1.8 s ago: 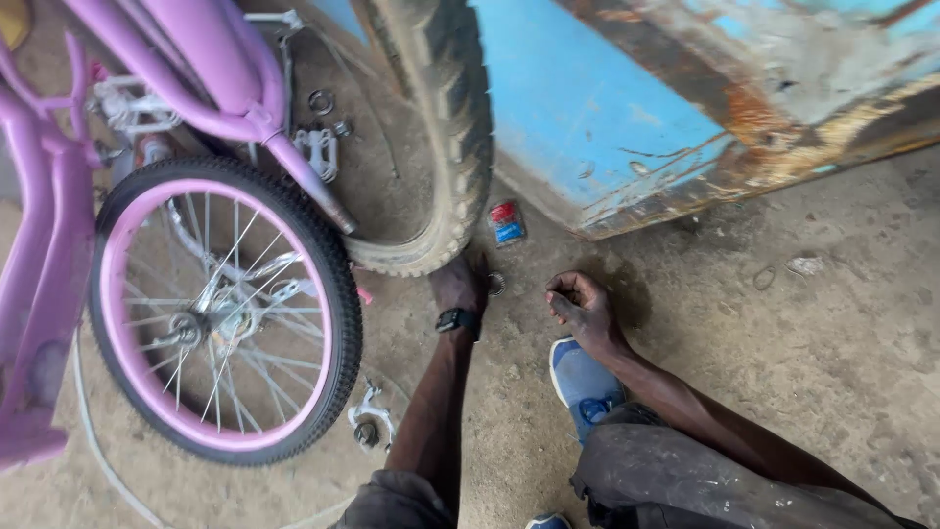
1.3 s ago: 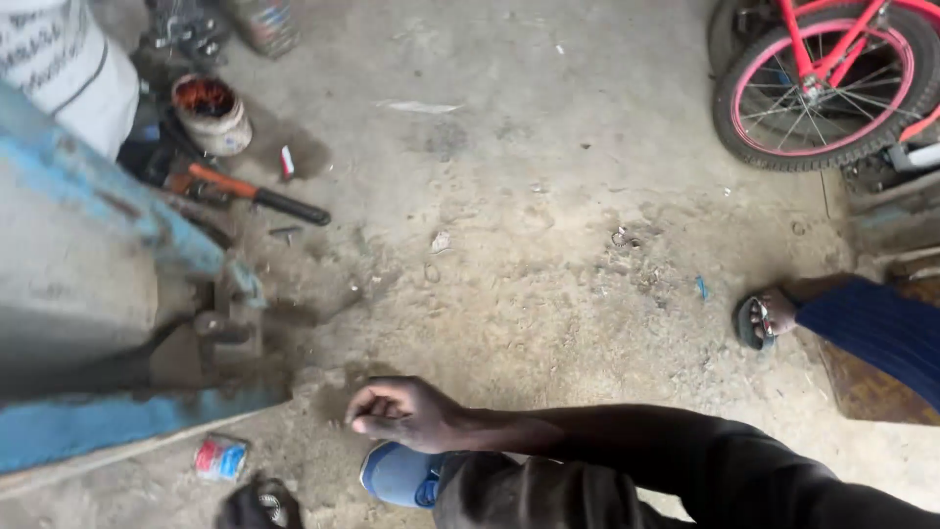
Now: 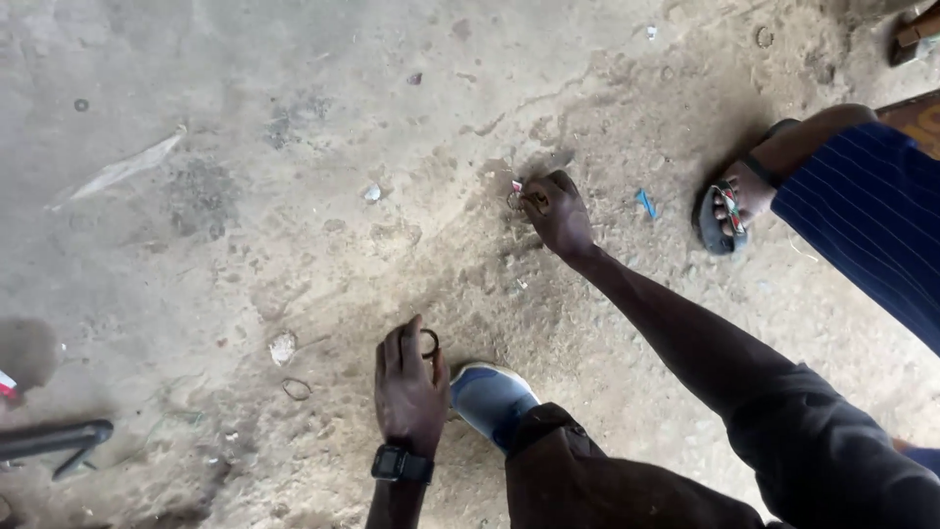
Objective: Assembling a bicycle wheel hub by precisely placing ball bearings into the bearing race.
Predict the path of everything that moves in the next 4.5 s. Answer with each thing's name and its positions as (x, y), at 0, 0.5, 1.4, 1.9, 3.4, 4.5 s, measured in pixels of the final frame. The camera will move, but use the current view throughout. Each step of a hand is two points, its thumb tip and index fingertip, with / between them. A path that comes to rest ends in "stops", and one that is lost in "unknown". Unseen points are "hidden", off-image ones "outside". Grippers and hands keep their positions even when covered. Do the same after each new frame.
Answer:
metal bearing cup: (426, 344) (406, 365) (386, 389) hidden (384, 388) (384, 388)
thin ball bearing retainer ring: (517, 200) (509, 249) (438, 358) (420, 363) (437, 366) (447, 360)
left hand: (438, 349)/(419, 317) (416, 369)/(399, 341) (405, 383)/(380, 361) (413, 370)/(405, 357) (427, 365)/(427, 356) (438, 365)/(436, 356)
right hand: (523, 200)/(526, 192) (521, 246)/(527, 244) (444, 358)/(443, 342) (426, 366)/(427, 349) (440, 359)/(433, 357) (448, 350)/(445, 350)

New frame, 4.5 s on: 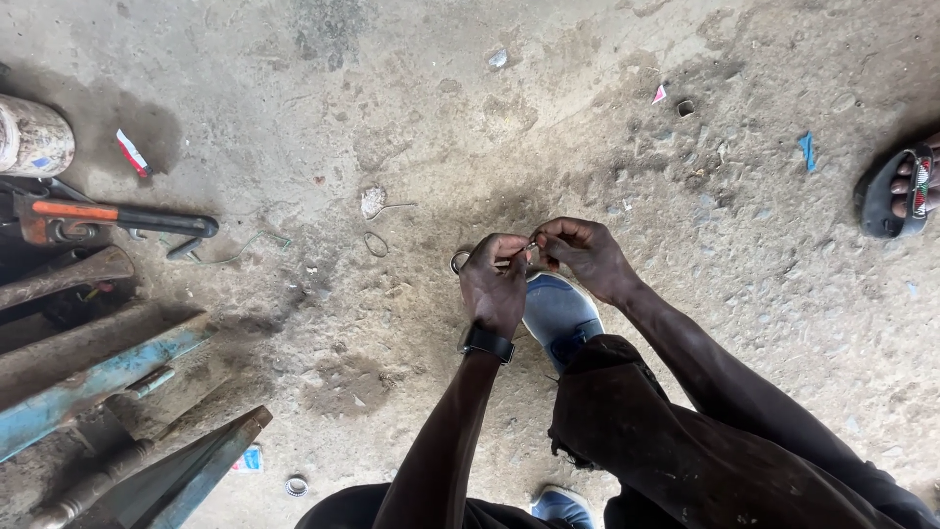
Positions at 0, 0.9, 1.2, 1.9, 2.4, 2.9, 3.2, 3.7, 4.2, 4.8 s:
thin ball bearing retainer ring: (535, 250) (533, 252) (534, 256) (536, 252) (536, 246) (542, 241) (543, 234) (548, 241) (554, 252) (551, 256)
left hand: (522, 253)/(524, 242) (524, 261)/(525, 257) (525, 261)/(528, 260) (530, 252)/(532, 249) (519, 232)/(531, 246) (533, 239)/(540, 239) (535, 233)/(539, 231) (542, 239)/(547, 241) (547, 246)/(553, 251) (543, 254)/(550, 253)
right hand: (537, 241)/(533, 241) (539, 255)/(537, 246) (538, 257)/(539, 250) (543, 236)/(536, 249) (545, 232)/(538, 237) (551, 229)/(539, 236) (552, 226)/(542, 230) (549, 241)/(553, 230) (564, 236)/(556, 243) (559, 248)/(553, 249)

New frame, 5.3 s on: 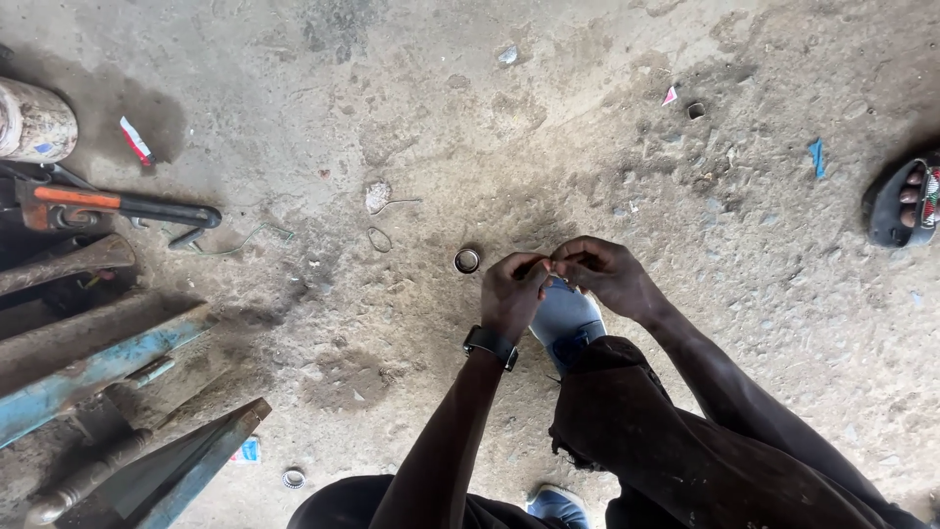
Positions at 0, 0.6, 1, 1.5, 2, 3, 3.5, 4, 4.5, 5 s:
thin ball bearing retainer ring: (554, 270) (553, 252) (553, 255) (546, 257) (553, 256) hidden hidden hidden (486, 345) (486, 345)
left hand: (548, 263)/(551, 260) (535, 264)/(534, 247) (531, 263)/(534, 250) (531, 261)/(537, 248) (526, 260)/(529, 249) (473, 301)/(472, 303) (506, 262)/(506, 258) (548, 238)/(535, 245) (590, 211)/(574, 195) (600, 187)/(641, 180)
right hand: (556, 269)/(555, 261) (577, 247)/(572, 252) (579, 247)/(567, 249) (558, 265)/(559, 247) (598, 226)/(562, 236) (531, 241)/(531, 233) (548, 239)/(551, 237) (562, 226)/(563, 232) (606, 224)/(601, 221) (678, 142)/(680, 132)

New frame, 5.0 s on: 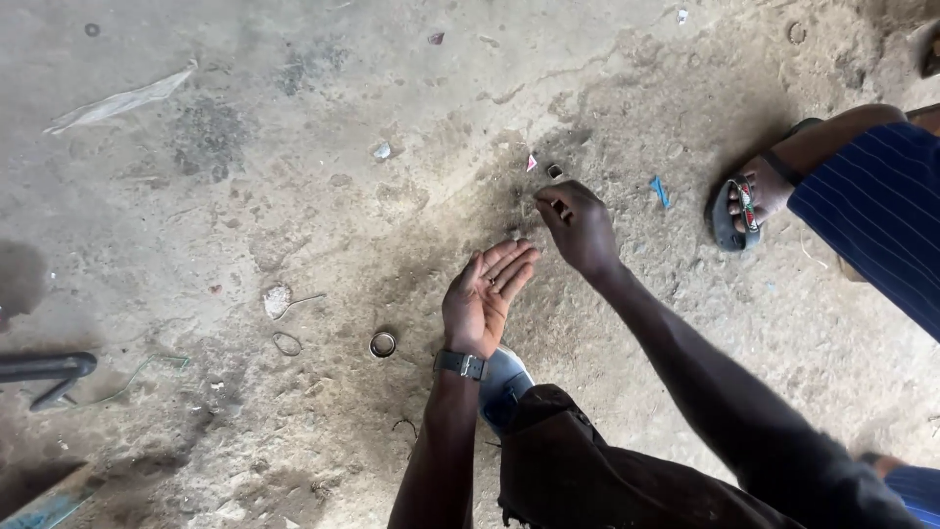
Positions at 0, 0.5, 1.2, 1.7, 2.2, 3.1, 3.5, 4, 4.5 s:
small steel ball bearings: (491, 282) hidden hidden hidden (491, 280) hidden hidden hidden (450, 239)
left hand: (480, 254)/(514, 241) (484, 259)/(500, 228) (492, 275)/(510, 227) (497, 269)/(514, 227) (493, 234)/(514, 212) (625, 116)/(649, 121) (546, 146)/(563, 153) (492, 150)/(529, 161) (427, 199)/(467, 192)
right hand: (537, 203)/(537, 195) (518, 196)/(514, 193) (544, 188)/(548, 192) (575, 135)/(576, 128) (574, 193)/(563, 202) (777, 77)/(797, 56) (808, 34)/(801, 36) (747, 19)/(749, 8) (482, 216)/(482, 203)

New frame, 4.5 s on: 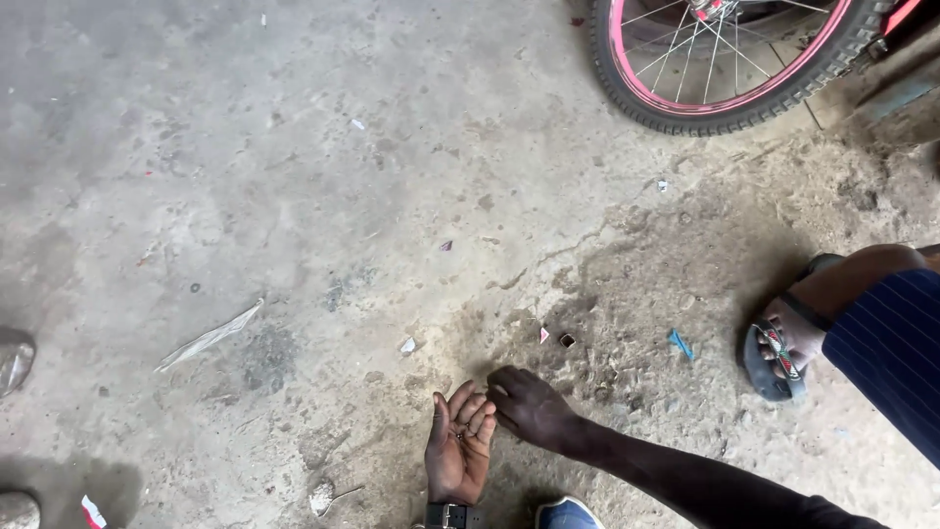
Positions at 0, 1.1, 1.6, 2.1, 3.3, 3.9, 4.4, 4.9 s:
small steel ball bearings: (460, 436) hidden hidden hidden hidden (425, 366) (439, 409) (394, 451)
right hand: (490, 406)/(488, 393) (596, 125)/(595, 102) (574, 130)/(580, 111) (579, 122)/(583, 107) (495, 213)/(491, 214) (490, 289)/(480, 273) (534, 367)/(532, 351) (509, 421)/(505, 409)

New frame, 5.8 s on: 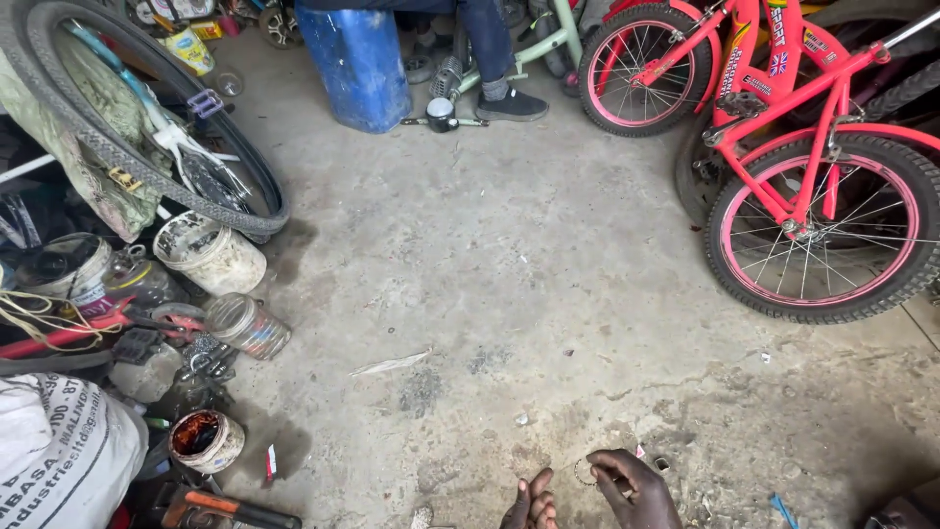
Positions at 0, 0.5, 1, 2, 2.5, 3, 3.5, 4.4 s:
thin ball bearing retainer ring: (586, 470) (564, 475) (569, 477) outside outside outside outside outside
left hand: (522, 483)/(547, 475) (542, 476)/(561, 473) (557, 477)/(567, 478) outside outside outside outside outside
right hand: (594, 473)/(587, 460) (578, 477)/(570, 467) (587, 468)/(579, 458) outside outside outside outside outside

